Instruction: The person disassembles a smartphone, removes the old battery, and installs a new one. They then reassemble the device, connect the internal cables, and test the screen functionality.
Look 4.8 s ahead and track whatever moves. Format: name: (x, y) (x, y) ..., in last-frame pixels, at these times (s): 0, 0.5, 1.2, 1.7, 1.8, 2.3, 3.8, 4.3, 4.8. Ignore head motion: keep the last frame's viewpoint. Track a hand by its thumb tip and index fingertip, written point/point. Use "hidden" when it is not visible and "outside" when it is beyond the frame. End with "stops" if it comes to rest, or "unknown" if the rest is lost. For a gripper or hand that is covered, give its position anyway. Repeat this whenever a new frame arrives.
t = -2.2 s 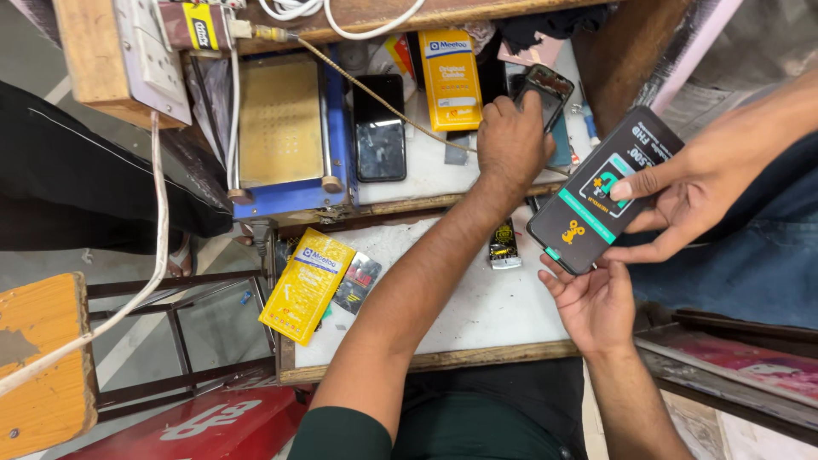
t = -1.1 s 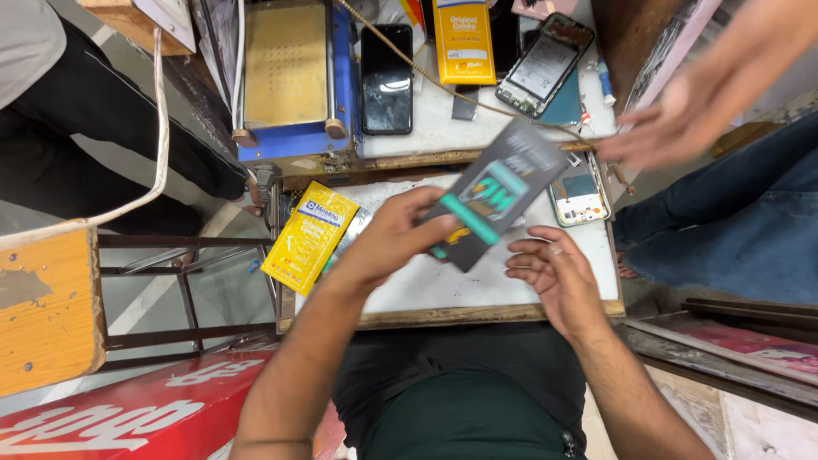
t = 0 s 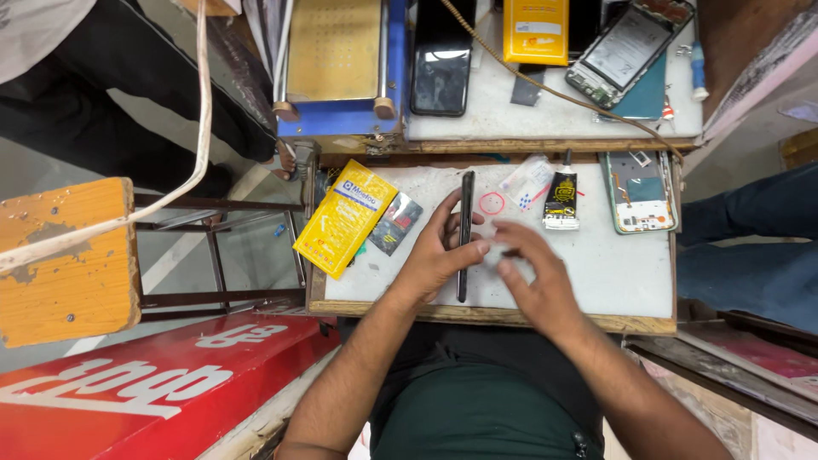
black phone chassis: (464, 236) (470, 248) (444, 239) (312, 275) (316, 285) (302, 285) (466, 270) (475, 268) (483, 272)
replacement display panel: (469, 236) (488, 251) (497, 246) (385, 226) (363, 219) (457, 193) (466, 209) stops
yellow Meetoo bubble pouch: (345, 217) (345, 217) (345, 217) (345, 217) (345, 217) (345, 217) (467, 299) (492, 287) (485, 296)
left hand: (484, 248)/(465, 191) (485, 255)/(481, 207) (435, 242)/(452, 221) (302, 292)/(326, 254) (304, 299)/(324, 258) (292, 299)/(313, 262) (463, 271)/(476, 238) (474, 312)/(472, 254) (459, 315)/(453, 255)
right hand: (494, 266)/(500, 225) (492, 228)/(496, 187) (509, 228)/(516, 177) (398, 216)/(406, 183) (382, 211)/(387, 178) (485, 203)/(506, 177) (501, 305)/(519, 273) (527, 294)/(536, 262) (539, 300)/(549, 260)

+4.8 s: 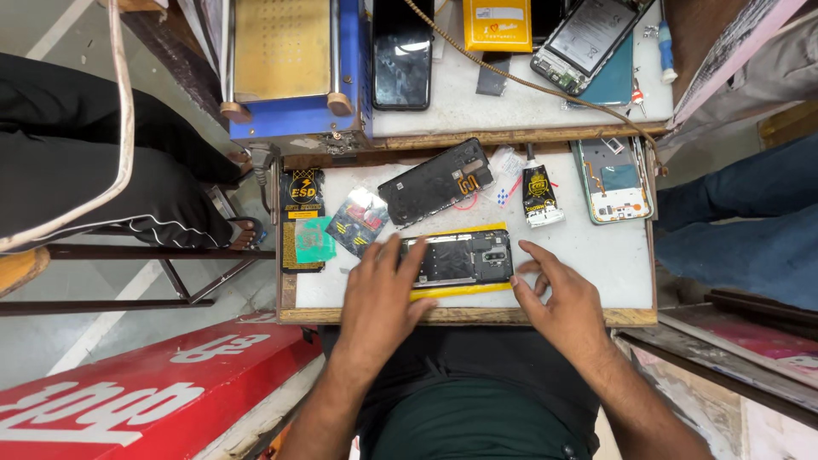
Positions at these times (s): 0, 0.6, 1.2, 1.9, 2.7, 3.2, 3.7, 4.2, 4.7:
yellow Meetoo bubble pouch: (458, 284) (441, 266) (457, 274) stops
left hand: (431, 305)/(420, 242) (412, 301)/(395, 241) (406, 241)/(392, 244) (430, 236)/(404, 233) (437, 280)/(430, 228) (430, 263)/(430, 245) (444, 256)/(442, 248) (451, 257)/(441, 251) (455, 259)/(442, 248)
right hand: (515, 285)/(522, 242) (471, 302)/(466, 260) (433, 327)/(428, 279) (432, 322)/(428, 274) (454, 298)/(445, 277) (477, 264)/(477, 233) (475, 264)/(475, 247) stops

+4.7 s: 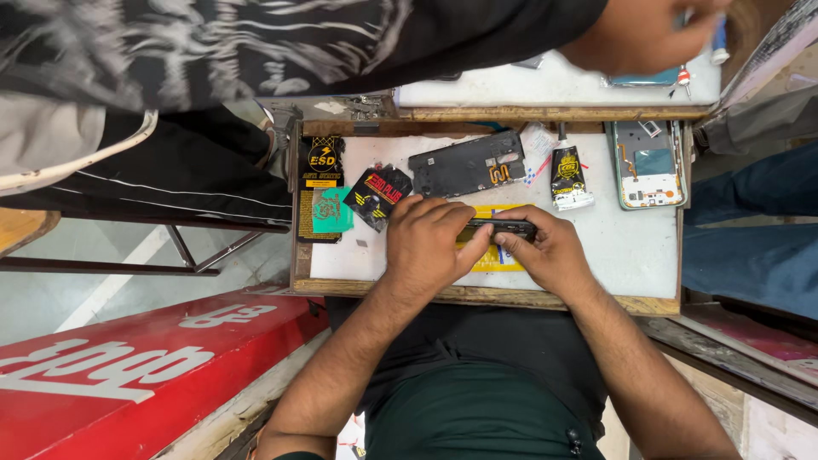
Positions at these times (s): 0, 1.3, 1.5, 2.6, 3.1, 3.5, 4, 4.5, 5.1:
black phone chassis: (483, 227) (486, 235) (496, 235) (472, 230) (474, 230) (472, 229) (474, 231) (463, 225) (391, 263)
white charging cable: hidden hidden hidden outside outside (166, 108) (178, 108) (162, 102) (162, 102)
gold braided cable: (574, 49) (574, 49) (574, 49) (574, 49) (574, 49) (574, 49) (574, 49) (574, 49) (409, 130)
left hand: (482, 227)/(469, 216) (471, 232)/(476, 220) (481, 236)/(478, 230) outside (163, 124)/(158, 134) (90, 235)/(50, 220) (154, 217)/(134, 204) (443, 254)/(444, 225) (379, 251)/(381, 226)
right hand: (499, 237)/(500, 219) (498, 240)/(497, 222) (500, 242)/(498, 222) (501, 237)/(500, 218) (503, 236)/(502, 218) (502, 236)/(501, 218) (505, 238)/(503, 220) (502, 247)/(506, 231) (453, 164)/(457, 153)

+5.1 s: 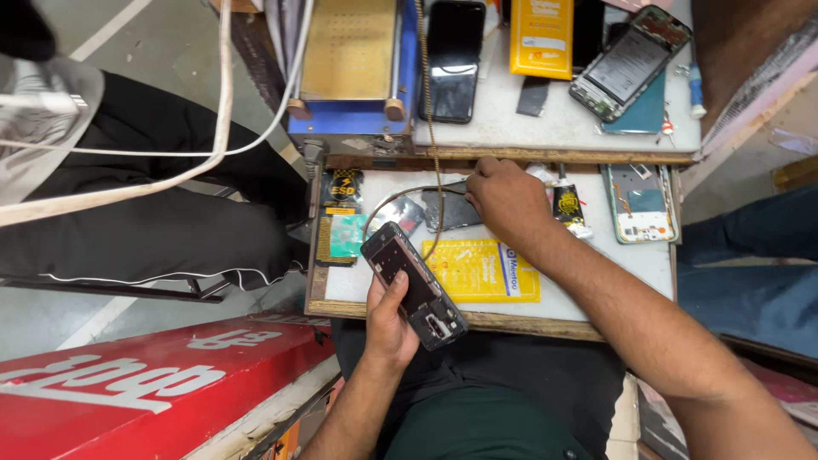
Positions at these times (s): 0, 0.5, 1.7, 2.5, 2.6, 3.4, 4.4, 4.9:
black phone chassis: (414, 285) (408, 321) (459, 257) (458, 261) (458, 263) (460, 264) (460, 266) (459, 273)
gold braided cable: (436, 166) (349, 186) (367, 196) stops
left hand: (404, 273)/(405, 251) (397, 313)/(397, 273) (470, 254)/(456, 224) (470, 256)/(454, 226) (471, 257)/(455, 228) (473, 258)/(458, 231) (473, 263)/(459, 233) (471, 270)/(461, 237)
right hand: (471, 197)/(474, 188) (379, 270)/(364, 271) (493, 276)/(484, 235) (490, 267)/(480, 237) (493, 273)/(482, 238) (493, 268)/(485, 243) (516, 277)/(515, 248) (491, 279)/(487, 215)

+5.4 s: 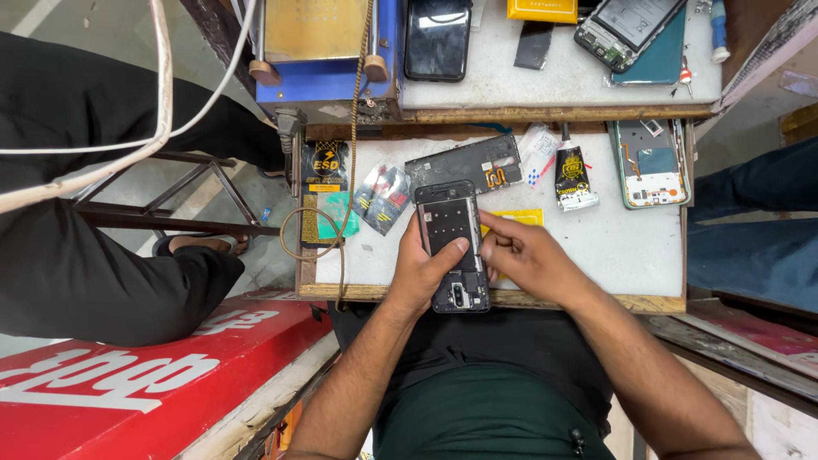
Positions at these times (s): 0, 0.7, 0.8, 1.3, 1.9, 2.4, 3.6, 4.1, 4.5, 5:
right hand: (483, 253)/(472, 209) (489, 249)/(492, 233) (491, 248)/(497, 239) (523, 228)/(528, 226) (501, 261)/(489, 226) (491, 268)/(478, 230) (487, 241)/(480, 236) (485, 244)/(477, 234) (491, 249)/(480, 235) (492, 251)/(482, 236)

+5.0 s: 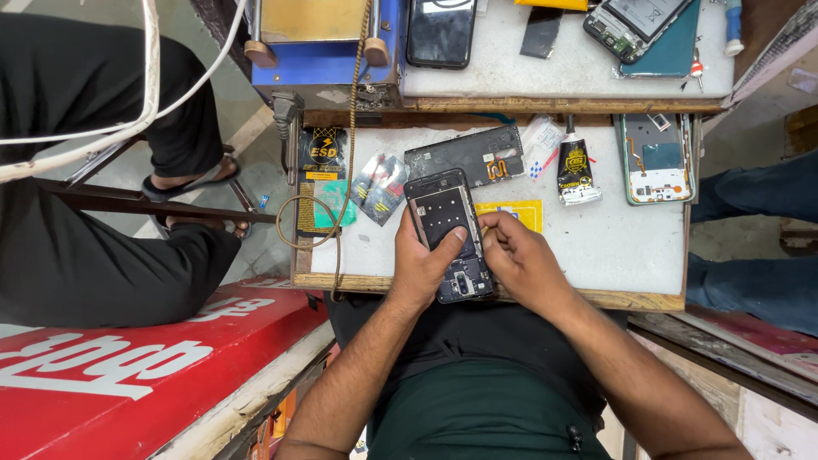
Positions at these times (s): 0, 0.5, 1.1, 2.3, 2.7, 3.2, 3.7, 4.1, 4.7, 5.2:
black phone chassis: (450, 235) (447, 234) (442, 233) (469, 244) (493, 237) (492, 248) (496, 250) (490, 249) (493, 253) (514, 261)
left hand: (461, 232)/(445, 199) (458, 229)/(441, 197) (451, 225)/(434, 195) (482, 242)/(463, 199) (450, 209)/(440, 203) (459, 193)/(457, 190) (463, 203)/(461, 189) (413, 197)/(412, 195) (461, 190)/(464, 181) (419, 255)/(420, 233)
right hand: (485, 246)/(475, 230) (488, 256)/(473, 233) (498, 281)/(482, 241) (487, 236)/(485, 186) (497, 214)/(468, 178) (481, 227)/(457, 205) (478, 235)/(457, 214) (480, 236)/(451, 197) (475, 242)/(449, 212) (496, 260)/(464, 243)

